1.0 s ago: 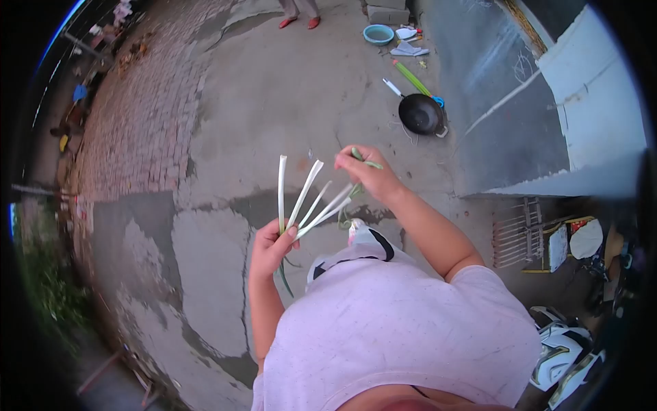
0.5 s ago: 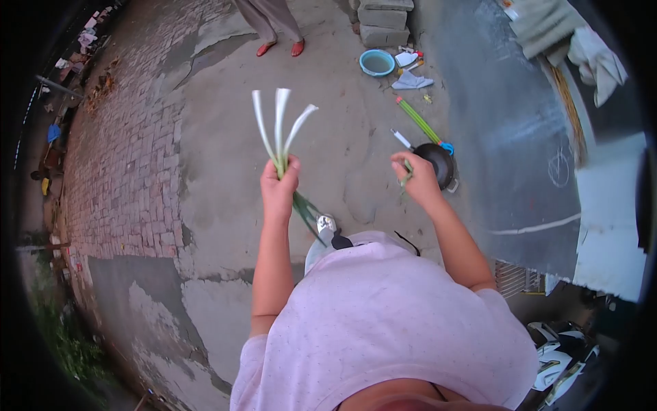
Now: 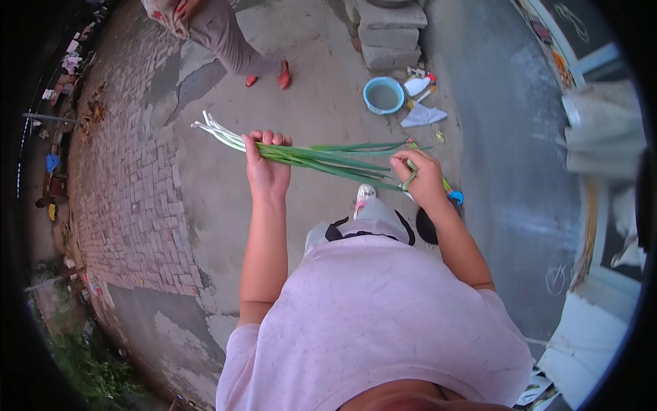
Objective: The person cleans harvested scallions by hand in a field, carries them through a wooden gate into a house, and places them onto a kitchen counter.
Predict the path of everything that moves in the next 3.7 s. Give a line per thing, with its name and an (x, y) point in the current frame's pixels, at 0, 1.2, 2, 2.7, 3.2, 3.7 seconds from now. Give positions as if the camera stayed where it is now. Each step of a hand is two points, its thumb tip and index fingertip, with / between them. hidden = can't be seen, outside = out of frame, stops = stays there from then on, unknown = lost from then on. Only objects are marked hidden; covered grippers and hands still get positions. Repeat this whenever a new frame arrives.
bunch of scallions: (293, 155) outside outside outside outside outside
wilted scallion leaf scraps: (411, 173) outside outside outside outside outside
left hand: (242, 136)/(260, 138) outside outside outside outside outside
right hand: (395, 163)/(398, 159) outside outside outside outside outside

